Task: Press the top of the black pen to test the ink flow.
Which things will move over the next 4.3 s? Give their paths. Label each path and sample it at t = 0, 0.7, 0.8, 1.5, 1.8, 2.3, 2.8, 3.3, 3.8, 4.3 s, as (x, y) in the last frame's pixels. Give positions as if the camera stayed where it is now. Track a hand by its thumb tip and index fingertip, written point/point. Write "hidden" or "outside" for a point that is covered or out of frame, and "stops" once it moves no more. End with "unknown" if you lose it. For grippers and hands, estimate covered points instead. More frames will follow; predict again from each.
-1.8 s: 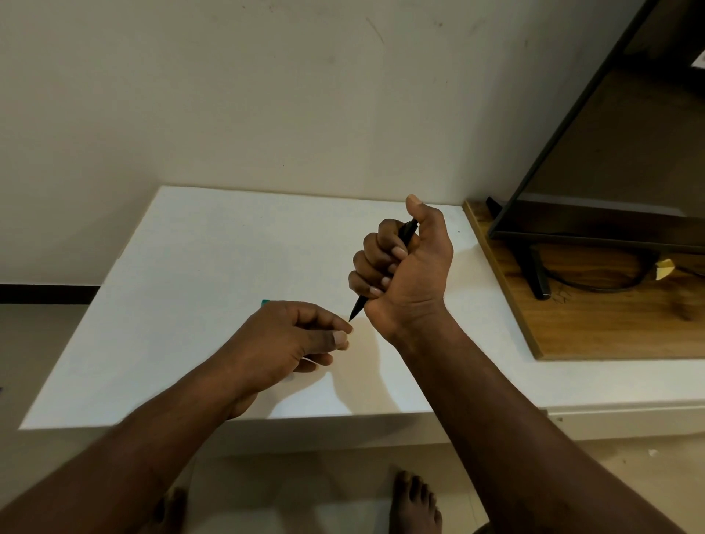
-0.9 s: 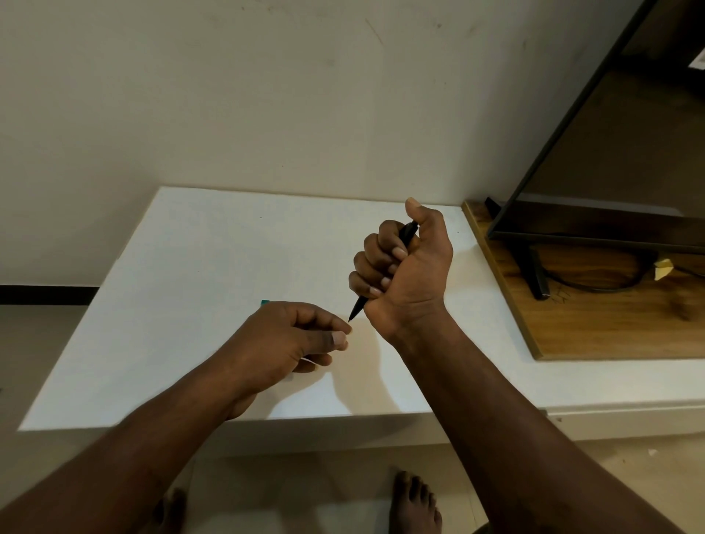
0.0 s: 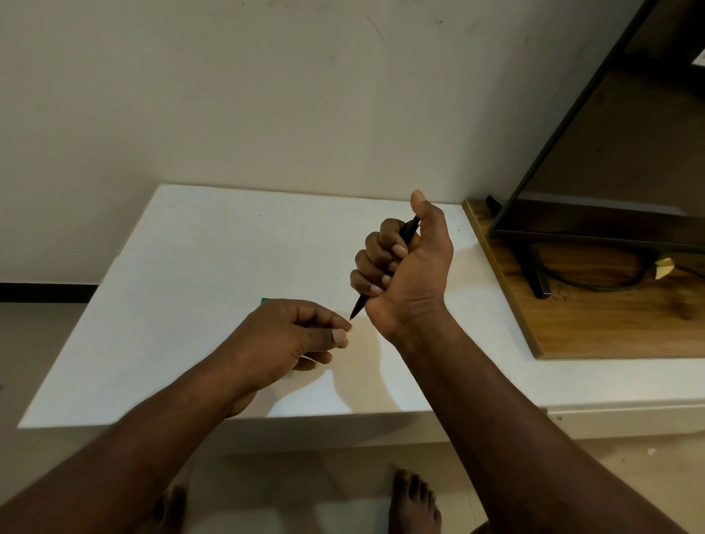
left hand: (341, 328)/(350, 323) (341, 328)/(349, 325) (340, 328)/(348, 326) (339, 330)/(347, 327) (338, 330)/(347, 327) (340, 329)/(348, 327) (340, 327)/(350, 321) (320, 292)/(345, 322) (306, 266)/(343, 309) (300, 265)/(340, 305)

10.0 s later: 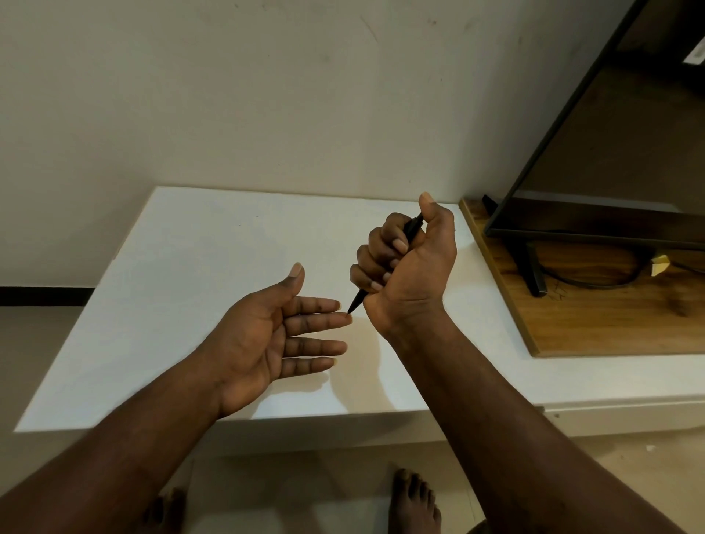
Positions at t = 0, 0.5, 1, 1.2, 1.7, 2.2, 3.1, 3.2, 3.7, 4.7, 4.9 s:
left hand: (301, 272)/(335, 308) (303, 272)/(336, 307) (303, 272)/(336, 308) (303, 271)/(336, 307) (302, 271)/(335, 306) (305, 274)/(335, 307) (322, 307)/(337, 321) (323, 307)/(337, 321) (324, 308)/(339, 319) (330, 317)/(339, 324) (330, 317)/(339, 325)

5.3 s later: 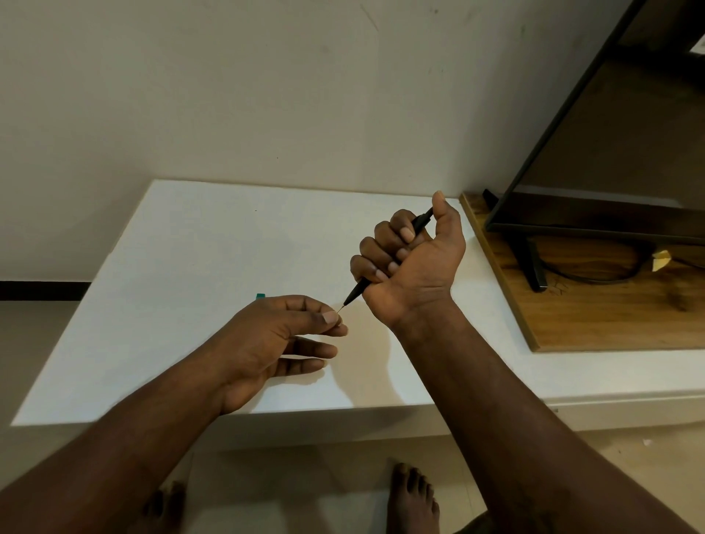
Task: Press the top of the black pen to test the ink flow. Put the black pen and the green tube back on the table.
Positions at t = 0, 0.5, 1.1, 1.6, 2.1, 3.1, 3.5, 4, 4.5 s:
black pen: (389, 257) (392, 255) (387, 257) (388, 258) (387, 259) (378, 275) (359, 260) (348, 254) (339, 296)
left hand: (330, 312)/(338, 319) (331, 313)/(339, 319) (334, 312)/(342, 319) (337, 311)/(345, 317) (339, 308)/(346, 319) (343, 307)/(326, 326) (324, 289)/(310, 307) (325, 300)/(303, 307) (282, 320)/(246, 280)
right hand: (429, 199)/(405, 244) (433, 200)/(409, 242) (423, 205)/(406, 244) (420, 207)/(408, 243) (419, 209)/(407, 244) (418, 230)/(388, 248) (372, 240)/(348, 242) (351, 242)/(333, 250) (333, 285)/(343, 294)

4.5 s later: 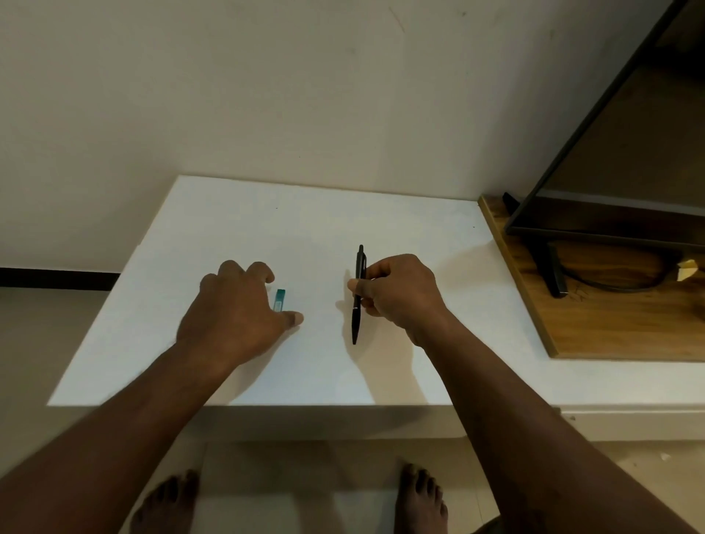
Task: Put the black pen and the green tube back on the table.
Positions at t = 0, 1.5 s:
black pen: (358, 294) (350, 309)
small green tube: (279, 305) (293, 311)
left hand: (301, 316)/(267, 275) (313, 330)/(291, 270)

